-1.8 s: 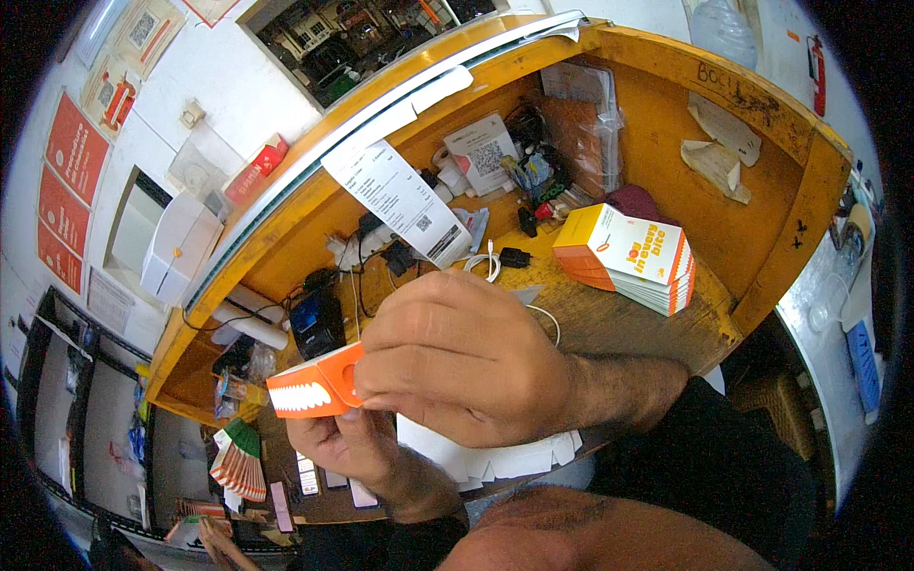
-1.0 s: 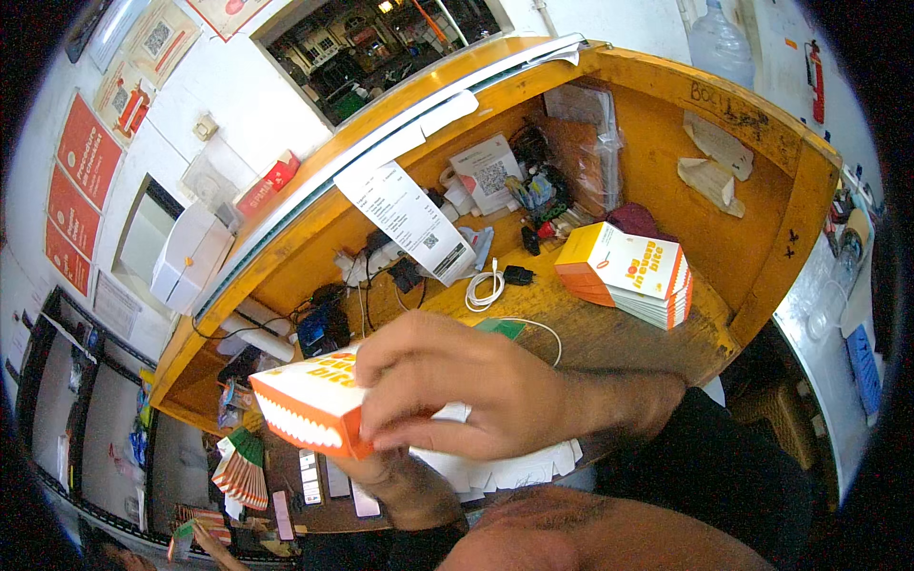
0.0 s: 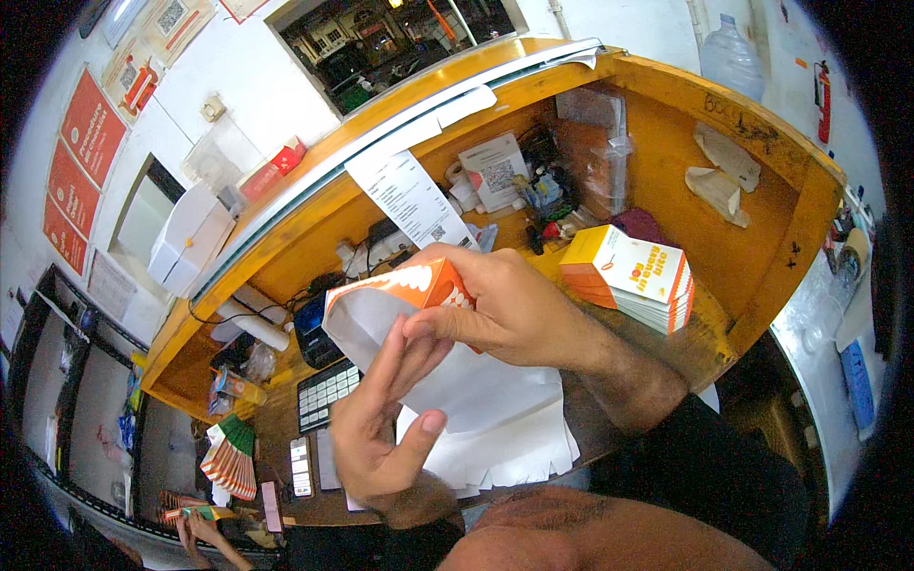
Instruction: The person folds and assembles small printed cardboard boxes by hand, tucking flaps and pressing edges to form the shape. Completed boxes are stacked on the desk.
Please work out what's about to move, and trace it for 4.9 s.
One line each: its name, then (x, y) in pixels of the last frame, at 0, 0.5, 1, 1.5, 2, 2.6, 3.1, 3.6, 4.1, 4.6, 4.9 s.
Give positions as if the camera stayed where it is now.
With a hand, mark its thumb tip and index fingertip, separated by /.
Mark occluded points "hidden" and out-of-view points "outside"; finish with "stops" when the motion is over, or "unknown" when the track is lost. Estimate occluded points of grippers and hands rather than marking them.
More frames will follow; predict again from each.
printed cardboard box: (421, 335) (393, 391) (407, 409) (425, 432) (429, 427) (333, 405) (314, 342) (318, 339) (339, 359) (338, 357) (312, 360)
left hand: (401, 429)/(382, 346) (304, 460)/(345, 373) (321, 411)/(354, 399) (352, 419)/(372, 421) (351, 393)/(370, 410) (186, 438)/(200, 405) (352, 390)/(315, 328) (279, 414)/(282, 354) (273, 397)/(295, 373) (310, 381)/(320, 391) (335, 377)/(342, 391)
right hand: (405, 341)/(406, 288) (401, 425)/(416, 370) (395, 410)/(431, 392) (401, 422)/(450, 404) (397, 410)/(440, 397) (423, 374)/(407, 354) (390, 385)/(349, 363) (406, 400)/(372, 390) (405, 421)/(392, 429) (408, 408)/(386, 405) (413, 396)/(395, 378)

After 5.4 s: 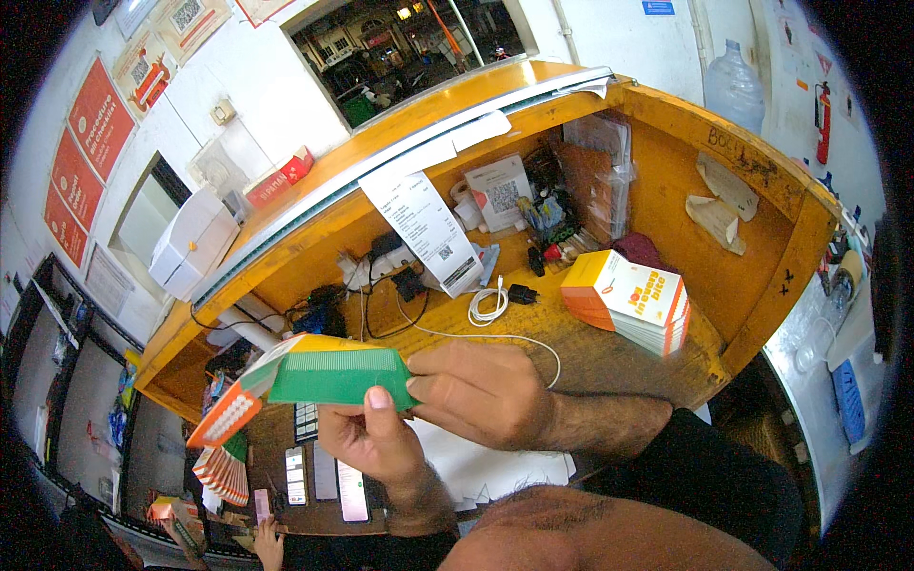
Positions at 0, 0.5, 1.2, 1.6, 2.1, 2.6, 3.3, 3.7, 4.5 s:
printed cardboard box: (314, 374) (261, 357) (285, 340) (317, 338) (322, 316) (328, 303) (321, 344) (321, 375) (320, 308)
left hand: (371, 389)/(366, 383) (382, 417)/(370, 361) (369, 352)/(364, 360) (386, 348)/(381, 357) (385, 342)/(388, 335) (395, 352)/(392, 338) (404, 362)/(380, 324) (390, 366)/(361, 341) (402, 358)/(368, 330)
right hand: (418, 411)/(407, 377) (400, 395)/(362, 336) (414, 351)/(402, 320) (415, 346)/(419, 326) (422, 349)/(426, 337) (425, 346)/(428, 336) (421, 355)/(418, 338) (418, 380)/(413, 360) (416, 360)/(451, 347)

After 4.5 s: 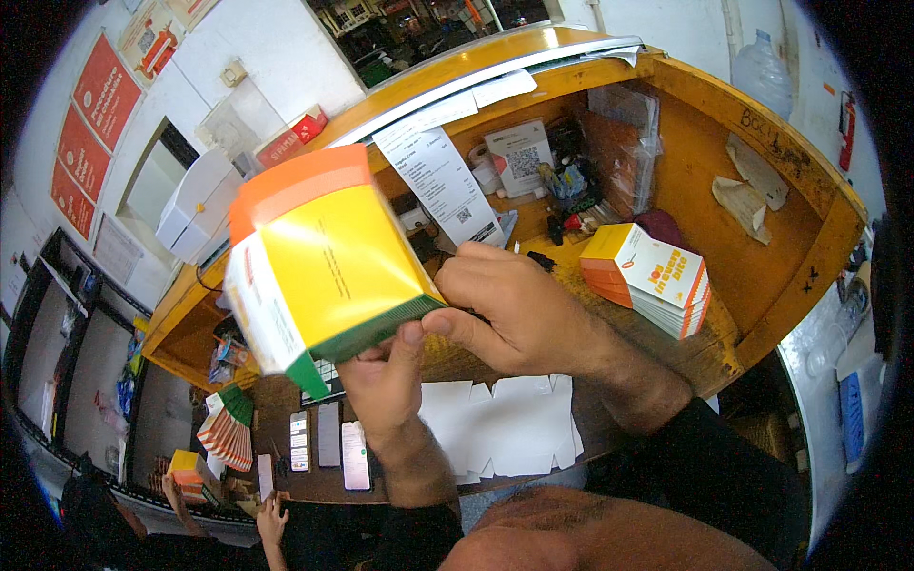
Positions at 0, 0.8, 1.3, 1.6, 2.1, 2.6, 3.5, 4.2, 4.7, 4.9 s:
printed cardboard box: (326, 268) (332, 291) (371, 287) (346, 295) (351, 300) (367, 326) (368, 338) (354, 348) (350, 363) (347, 351)
left hand: (412, 323)/(377, 293) (487, 343)/(444, 289) (328, 328)/(362, 280) (375, 292)/(394, 282) (372, 300)/(361, 278) (414, 289)/(397, 264) (422, 288)/(405, 268) (388, 304)/(352, 286) (365, 328)/(317, 301) (381, 335)/(335, 289)
right hand: (427, 326)/(464, 313) (415, 364)/(400, 315) (434, 346)/(398, 328) (443, 304)/(419, 269) (436, 291)/(436, 263) (427, 285)/(436, 264) (429, 284)/(431, 274) (433, 307)/(423, 291) (419, 364)/(410, 328) (418, 357)/(406, 319)

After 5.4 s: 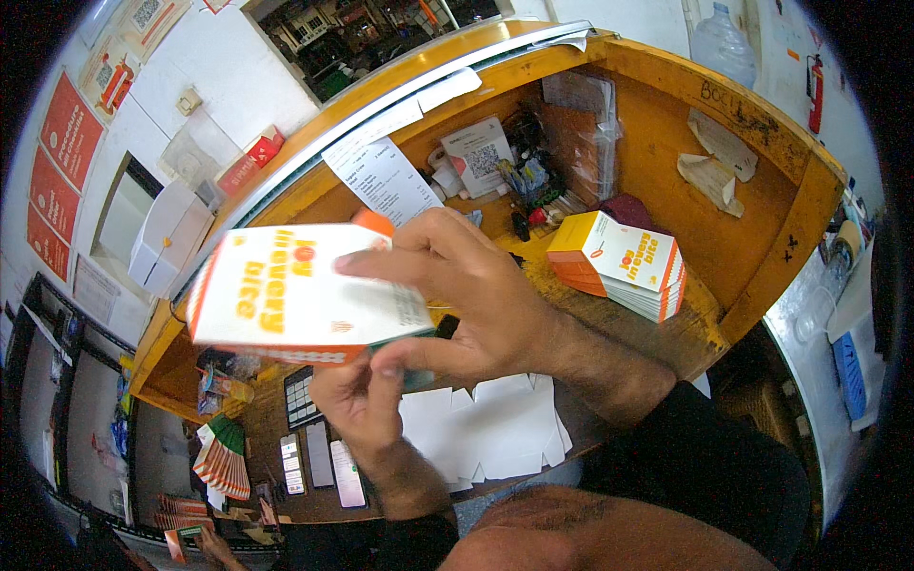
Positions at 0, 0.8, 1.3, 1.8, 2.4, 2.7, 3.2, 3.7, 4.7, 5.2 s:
printed cardboard box: (314, 293) (360, 291) (400, 268) (349, 266) (333, 281) (376, 317) (376, 319) (382, 327) (339, 357) (320, 292)
left hand: (381, 354)/(377, 331) (390, 343)/(369, 313) (406, 309)/(408, 276) (407, 315)/(349, 263) (397, 303)/(378, 299) (386, 309)/(376, 296) (379, 314)/(368, 292) (393, 322)/(374, 300) (370, 363)/(337, 311) (352, 340)/(320, 297)
right hand: (385, 342)/(354, 288) (460, 252)/(390, 186) (424, 250)/(412, 250) (414, 294)/(393, 246) (410, 270)/(403, 243) (405, 299)/(397, 278) (403, 298)/(403, 289) (395, 307)/(400, 300) (377, 370)/(381, 311) (383, 341)/(414, 307)

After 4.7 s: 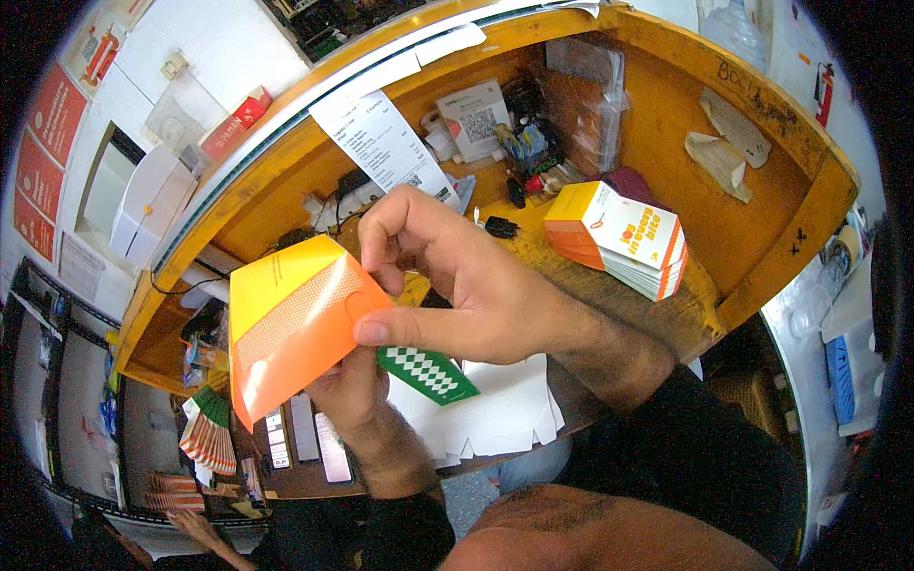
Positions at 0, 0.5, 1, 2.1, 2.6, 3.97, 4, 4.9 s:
printed cardboard box: (321, 328) (301, 255) (320, 243) (399, 311) (402, 307) (387, 298) (389, 296) (365, 258)
left hand: (355, 334)/(320, 276) (336, 309)/(303, 261) (373, 270)/(333, 240) (363, 265)/(340, 255) (362, 258)/(350, 241) (350, 320)/(326, 265) (352, 319)/(325, 263) (363, 308)/(358, 286)
right hand: (363, 343)/(368, 276) (370, 310)/(405, 272) (385, 263)/(408, 241) (384, 254)/(384, 239) (382, 247)/(382, 235) (368, 330)/(339, 255) (369, 328)/(335, 247) (388, 320)/(371, 274)

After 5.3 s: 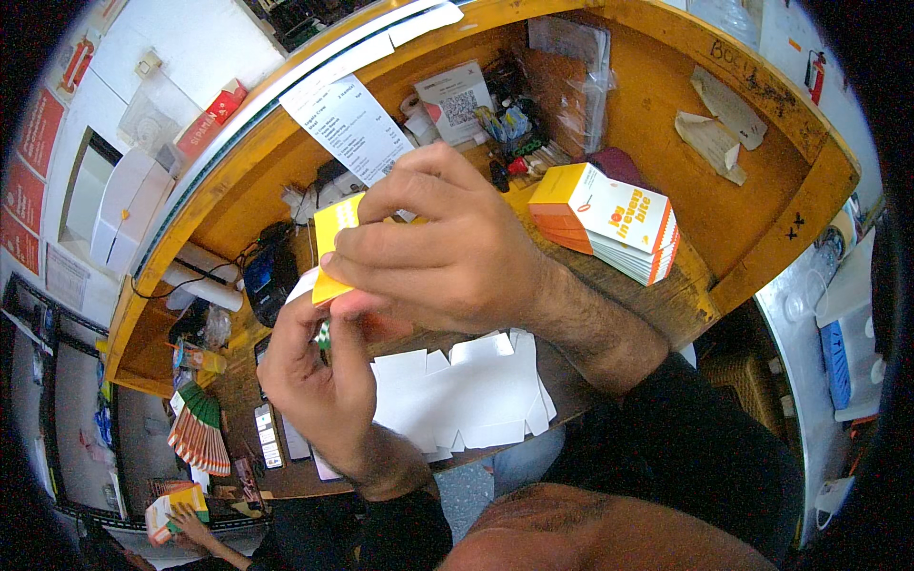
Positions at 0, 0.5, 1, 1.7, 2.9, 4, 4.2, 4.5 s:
printed cardboard box: (337, 257) (271, 282) (290, 249) (303, 269) (309, 303) (333, 296) (356, 280) (363, 296)
left hand: (340, 304)/(334, 284) (205, 353)/(231, 279) (200, 349)/(209, 279) (184, 355)/(181, 290) (225, 326)/(160, 310) (444, 363)/(290, 239) (445, 358)/(332, 240) (447, 376)/(358, 264)
right hand: (358, 317)/(338, 263) (346, 404)/(267, 207) (337, 346)/(318, 242) (334, 356)/(320, 258) (361, 308)/(323, 280) (341, 209)/(294, 259) (359, 165)/(311, 227) (368, 192)/(336, 246)

